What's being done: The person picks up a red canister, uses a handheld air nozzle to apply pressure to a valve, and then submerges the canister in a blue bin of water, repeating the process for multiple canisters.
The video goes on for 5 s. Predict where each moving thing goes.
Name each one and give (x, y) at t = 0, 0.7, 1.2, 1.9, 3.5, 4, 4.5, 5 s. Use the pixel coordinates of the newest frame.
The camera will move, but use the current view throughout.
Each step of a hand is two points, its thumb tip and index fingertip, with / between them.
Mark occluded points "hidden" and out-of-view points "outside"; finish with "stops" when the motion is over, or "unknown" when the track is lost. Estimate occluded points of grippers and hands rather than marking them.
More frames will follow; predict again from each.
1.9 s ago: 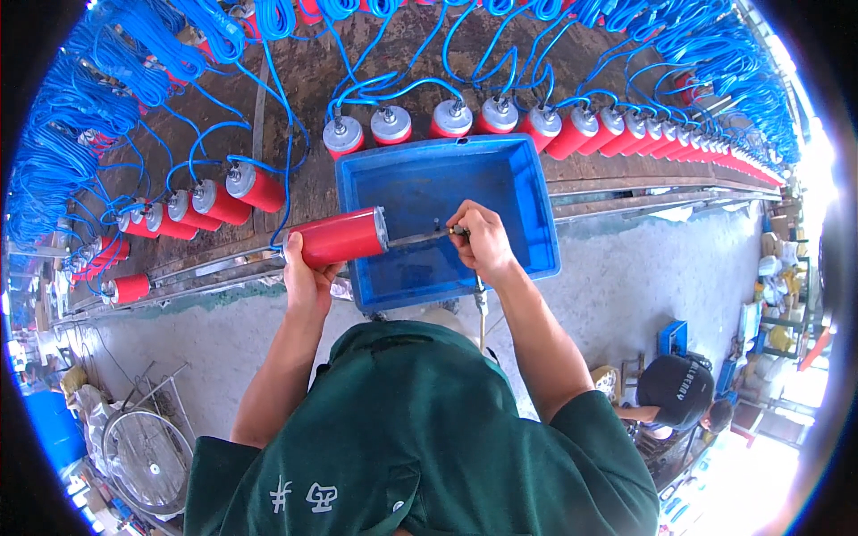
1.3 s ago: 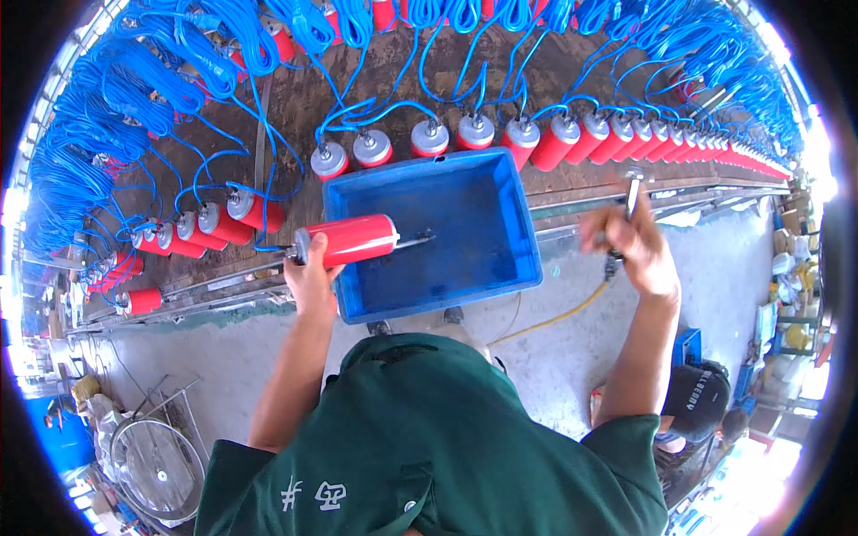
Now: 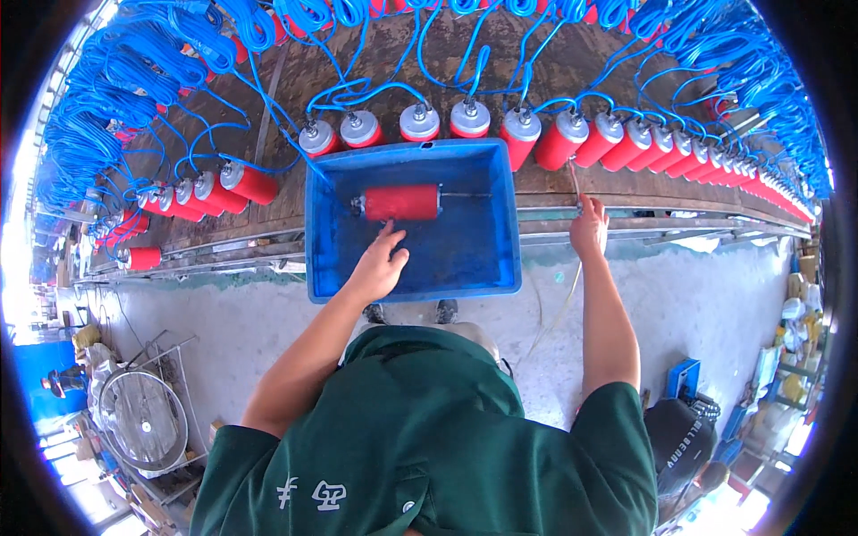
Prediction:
left hand: (405, 251)/(401, 231) (399, 256)/(398, 239) (401, 256)/(397, 238) (399, 257)/(398, 243) (398, 256)/(398, 247) (398, 253)/(399, 244) (418, 216)/(424, 197) (413, 225)/(425, 186)
right hand: (580, 217)/(582, 194) (500, 253)/(500, 234) (499, 252)/(498, 232) (498, 253)/(498, 233) (498, 252)/(498, 234) stops

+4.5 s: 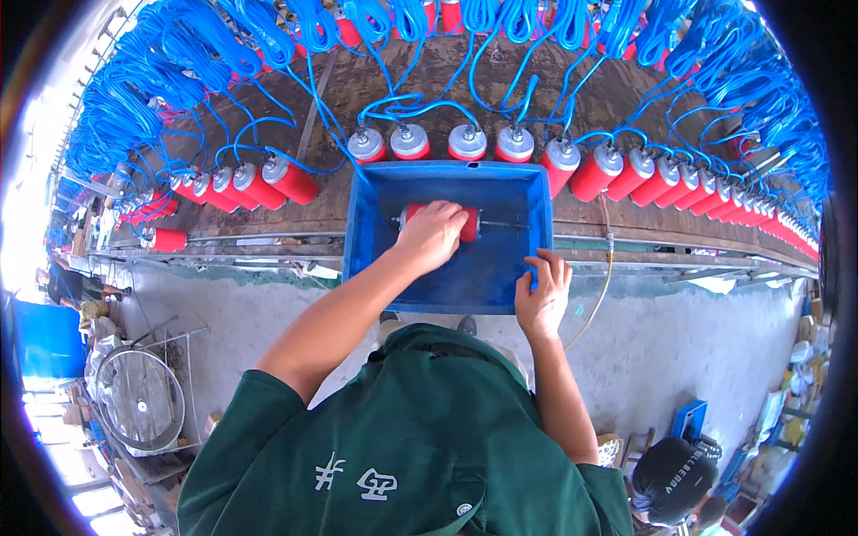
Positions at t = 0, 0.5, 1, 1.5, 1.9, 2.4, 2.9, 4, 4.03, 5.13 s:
red canister with blue cable: (441, 222) (440, 221) (434, 226) (406, 223) (376, 239) (358, 243) stops
metal T-handle valve stem: (504, 224) (502, 224) (496, 235) (475, 242) (437, 260) (423, 249) (432, 252) (415, 252) stops
left hand: (454, 233)/(462, 215) (446, 243)/(461, 205) (430, 248)/(461, 207) (394, 245)/(442, 201) (372, 261)/(417, 219) (364, 264)/(396, 217) stops
right hand: (530, 274)/(532, 259) (529, 275)/(529, 262) (527, 274)/(528, 261) (507, 252)/(513, 239) (456, 255)/(455, 269) (441, 252)/(441, 239) (437, 262)/(452, 270) (425, 256)/(429, 248) (422, 258)/(427, 252) (414, 261)/(425, 248)

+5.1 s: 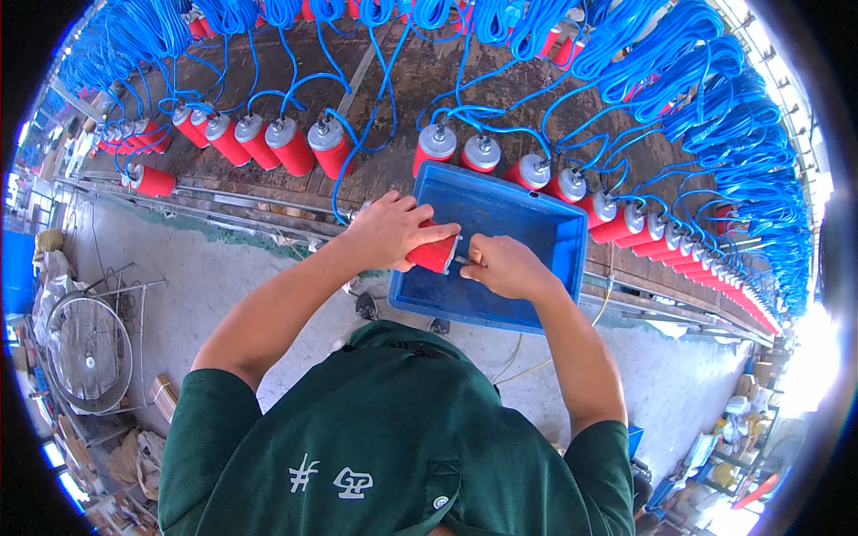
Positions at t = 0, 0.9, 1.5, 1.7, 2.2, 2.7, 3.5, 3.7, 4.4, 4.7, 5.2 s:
red canister with blue cable: (414, 243) (407, 242) (367, 179) (380, 158) (387, 155) (381, 157) stops
metal air nozzle with yellow hose: (613, 263) (613, 263) (613, 263) (613, 263) (613, 263) (613, 263) (601, 261) (602, 261) (572, 269) (573, 275) (602, 290)
metal T-handle valve stem: (472, 264) (467, 267) (517, 278) (532, 308) (533, 321) (527, 320) hidden hidden hidden hidden hidden
blue plastic bin: (491, 247) (491, 247) (491, 247) (491, 247) (491, 247) (491, 247) (491, 252) (486, 251) (486, 251) (490, 261) (519, 279)
left hand: (406, 267)/(457, 228) (370, 238)/(348, 232) (376, 174)/(348, 139) (398, 166)/(377, 125) (401, 160)/(388, 123) (392, 166)/(378, 116) (388, 230)/(373, 215) (382, 232)/(366, 216) (401, 244)/(394, 206) (407, 253)/(404, 212) (447, 269)/(443, 227)
right hand: (465, 271)/(476, 260) (436, 267)/(452, 245) (492, 277)/(509, 253) (513, 298)/(528, 280) (519, 304)/(531, 293) (529, 304)/(528, 290) (595, 275)/(606, 272) (595, 279)/(601, 278) (561, 297)/(575, 294) (568, 302)/(581, 294) (592, 314)/(603, 310)

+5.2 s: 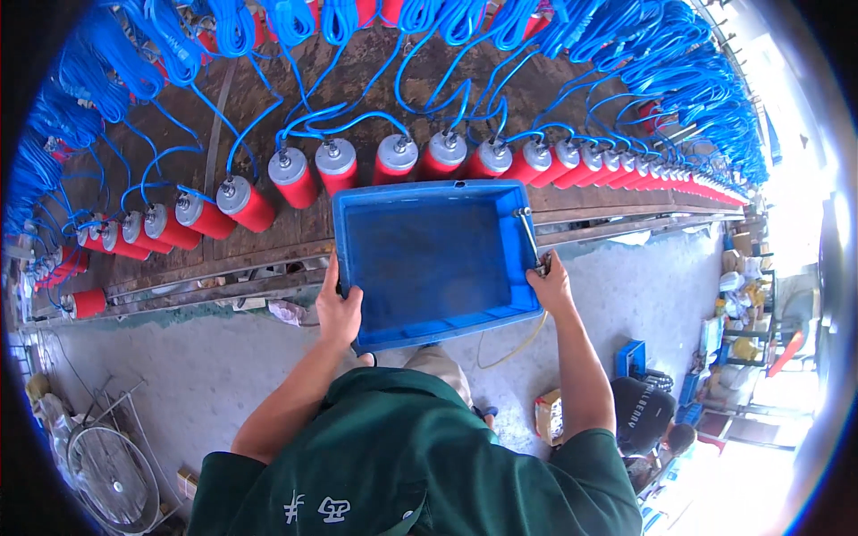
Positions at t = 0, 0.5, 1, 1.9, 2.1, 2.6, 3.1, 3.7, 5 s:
red canister with blue cable: (294, 177) (294, 177) (294, 177) (294, 177) (294, 177) (294, 177) (294, 177) (294, 177) (313, 229)
metal air nozzle with yellow hose: (532, 241) (582, 228) (613, 220) (622, 218) (631, 220) (710, 207) (624, 207) stops
blue plastic bin: (438, 263) (496, 248) (534, 239) (547, 228) (561, 228) stops
left hand: (352, 287)/(332, 246) (421, 271)/(403, 233) (479, 259)/(463, 223) (494, 236)/(483, 200) (493, 237)/(479, 201) (497, 245)/(480, 211) (476, 244)/(457, 213) (496, 240)/(462, 221) (302, 223)/(267, 231)
right hand: (530, 270)/(542, 261) (571, 252)/(581, 248) (599, 241)/(609, 235) (607, 236)/(614, 232) (612, 233)/(616, 233) (699, 218)/(710, 214) (612, 223)/(621, 221) (613, 214)/(619, 206) (607, 323)/(609, 313)

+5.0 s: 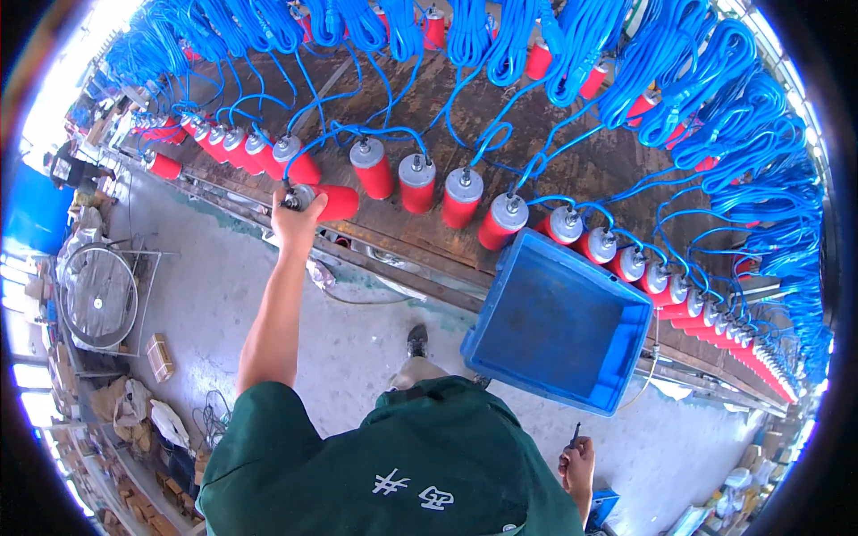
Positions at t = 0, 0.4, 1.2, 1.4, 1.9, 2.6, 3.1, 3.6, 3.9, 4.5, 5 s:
red canister with blue cable: (322, 202) (403, 277) (487, 285) (487, 285) (487, 284) (486, 286) (485, 286) (485, 286) (486, 287) (493, 290) (495, 294)
metal T-handle valve stem: (574, 441) (585, 418) (552, 329) (560, 307) (555, 297) (552, 297) stops
left hand: (324, 196)/(299, 189) (342, 258)/(366, 251) (444, 247)/(459, 254) (446, 246)/(460, 254) (446, 246)/(461, 253) (444, 247)/(462, 256) (445, 248)/(460, 256) (445, 248)/(461, 256) (448, 249)/(460, 255) (456, 254)/(465, 257) (457, 260)/(466, 261)
right hand: (567, 452)/(576, 443) (583, 435)/(586, 423) (581, 329)/(575, 314) (583, 313)/(578, 297) (578, 298)/(574, 287) (582, 305)/(567, 311) (593, 303)/(569, 328) (590, 301)/(577, 297) (583, 302)/(576, 292) (578, 297)/(564, 293) (573, 303)/(562, 296)

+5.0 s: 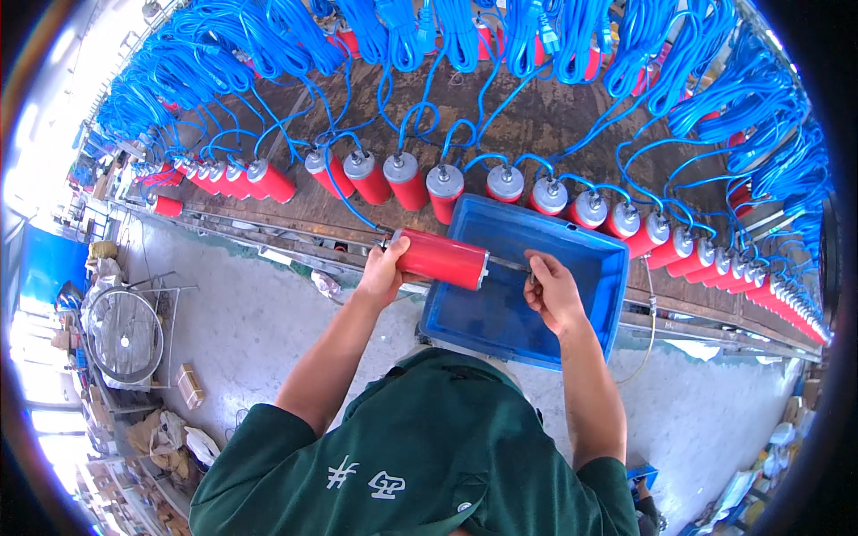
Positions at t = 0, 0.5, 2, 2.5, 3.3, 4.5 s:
red canister with blue cable: (440, 259) (434, 257) (419, 253) (417, 253) (434, 254) (449, 244)
metal air nozzle with yellow hose: (650, 284) (650, 284) (658, 282) (649, 287) (556, 300) (620, 320)
metal T-handle valve stem: (512, 264) (508, 262) (493, 251) (491, 250) (513, 251) (510, 249)
left hand: (403, 234)/(420, 236) (399, 232)/(416, 234) (380, 232)/(397, 232) (379, 230)/(391, 232) (395, 232)/(415, 235) (438, 240)/(418, 212)
right hand: (533, 259)/(525, 256) (532, 253)/(522, 259) (631, 260)/(634, 259) (644, 284)/(649, 277) (564, 249)/(549, 249) (625, 290)/(628, 278)

